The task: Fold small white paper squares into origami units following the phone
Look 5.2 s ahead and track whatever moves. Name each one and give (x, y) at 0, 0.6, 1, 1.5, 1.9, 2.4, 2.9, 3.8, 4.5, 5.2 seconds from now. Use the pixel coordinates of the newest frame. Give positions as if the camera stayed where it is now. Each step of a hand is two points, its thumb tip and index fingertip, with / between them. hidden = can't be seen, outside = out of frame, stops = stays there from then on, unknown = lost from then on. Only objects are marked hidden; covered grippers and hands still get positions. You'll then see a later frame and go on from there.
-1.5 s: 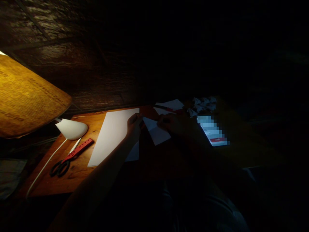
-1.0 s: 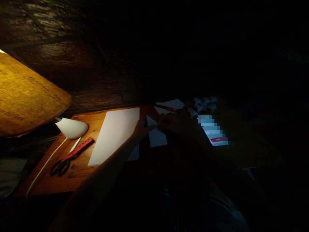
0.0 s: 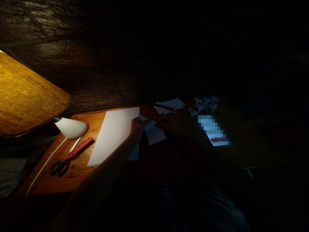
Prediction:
small folded white paper: (153, 131) (152, 130) (156, 134) (157, 133) (157, 131) (154, 129) (157, 129) (157, 132) (154, 129) (160, 133)
left hand: (152, 120)/(149, 121) (151, 120)/(149, 121) (154, 123)/(150, 124) (146, 116)/(144, 118) (141, 113)/(141, 116) (153, 119)/(151, 119) (148, 116)/(148, 116) (153, 119)/(152, 120) (156, 126)/(154, 122) (155, 122)/(157, 120)
right hand: (157, 122)/(158, 125) (158, 123)/(159, 125) (156, 124)/(158, 126) (156, 124)/(159, 126) (157, 122)/(160, 125) (156, 124)/(160, 126) (156, 126)/(159, 126) (153, 125)/(156, 123) (161, 119)/(158, 114) (164, 120)/(161, 119)

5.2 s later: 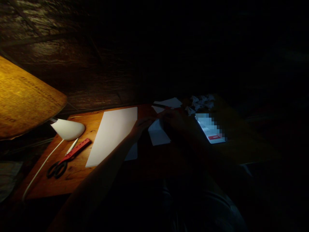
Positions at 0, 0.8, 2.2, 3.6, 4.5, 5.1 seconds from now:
left hand: (153, 121)/(155, 119) (155, 122)/(152, 119) (156, 126)/(154, 121) (159, 129)/(154, 129) stops
right hand: (162, 119)/(159, 119) (162, 114)/(161, 112) (158, 122)/(157, 112) (158, 117)/(159, 122) (158, 117)/(161, 121) (159, 115)/(162, 121)

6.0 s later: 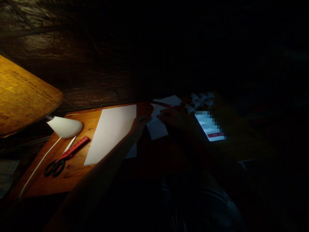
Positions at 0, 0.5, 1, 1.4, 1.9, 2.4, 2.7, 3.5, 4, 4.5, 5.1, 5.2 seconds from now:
small folded white paper: (156, 124) (157, 123) (158, 122) (159, 123) (156, 131) (157, 135) (157, 135) (156, 133) (157, 131) (157, 131) (159, 134) (158, 136)
left hand: (154, 118)/(151, 121) (152, 117)/(150, 123) (152, 118)/(149, 123) (151, 118)/(149, 123) (152, 118)/(148, 124) (151, 117)/(146, 123) (150, 116)/(146, 123) (153, 119)/(147, 125) (153, 117)/(145, 125) (152, 117)/(147, 125) (155, 122)/(151, 128) (156, 123)/(151, 129)
right hand: (156, 115)/(163, 120) (155, 113)/(163, 120) (159, 112)/(164, 118) (159, 114)/(164, 119) (154, 123)/(159, 126) (153, 126)/(159, 128) (154, 126)/(159, 128) (153, 125)/(159, 127) (154, 123)/(160, 126) (153, 122)/(161, 125) (154, 119)/(159, 122) (154, 120)/(158, 122)

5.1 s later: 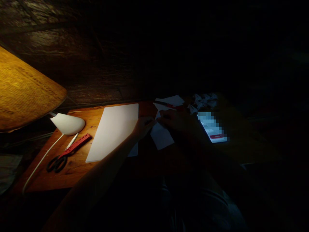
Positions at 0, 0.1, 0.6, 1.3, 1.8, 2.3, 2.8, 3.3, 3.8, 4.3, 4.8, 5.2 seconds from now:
right hand: (156, 119)/(161, 121) (157, 119)/(161, 121) (157, 121)/(160, 122) (157, 119)/(160, 121) (158, 117)/(162, 120) (159, 114)/(162, 118) (155, 119)/(164, 122) (155, 118)/(163, 122) (158, 116)/(163, 120) (161, 112)/(167, 116) (159, 116)/(165, 119) (160, 112)/(166, 116)

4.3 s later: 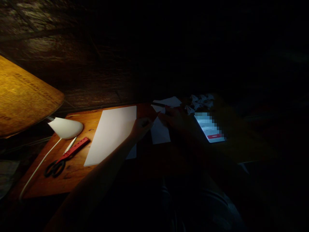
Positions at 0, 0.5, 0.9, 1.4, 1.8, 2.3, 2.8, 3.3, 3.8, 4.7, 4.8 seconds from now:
small folded white paper: (160, 130) (158, 131) (158, 130) (157, 129) (156, 131) (156, 132) (156, 132) (154, 133) (152, 132) (156, 132) (155, 132)
right hand: (159, 114)/(165, 117) (156, 117)/(162, 120) (157, 114)/(163, 118) (158, 113)/(163, 117) (154, 119)/(160, 121) (155, 123)/(160, 122) (154, 124)/(157, 123) (157, 119)/(158, 119) (158, 114)/(162, 117) (155, 120)/(159, 122) (155, 120)/(160, 121)

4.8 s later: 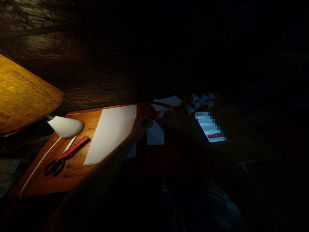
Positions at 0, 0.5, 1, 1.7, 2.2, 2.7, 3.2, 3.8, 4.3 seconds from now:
small folded white paper: (155, 131) (153, 133) (155, 128) (155, 126) (155, 123) (155, 130) (153, 136) (150, 138) (149, 138)
left hand: (154, 123)/(150, 125) (152, 123)/(150, 124) (151, 121)/(148, 124) (149, 121)/(146, 124) (146, 120)/(145, 122) (151, 121)/(149, 122) (152, 123)/(149, 125) (153, 126)/(148, 127) (154, 125)/(149, 127)
right hand: (155, 119)/(160, 121) (153, 122)/(158, 122) (158, 116)/(159, 115) (158, 115)/(159, 115) (156, 115)/(157, 117) (151, 124)/(161, 125) (151, 122)/(158, 124) (151, 122)/(156, 125) (152, 120)/(158, 124)

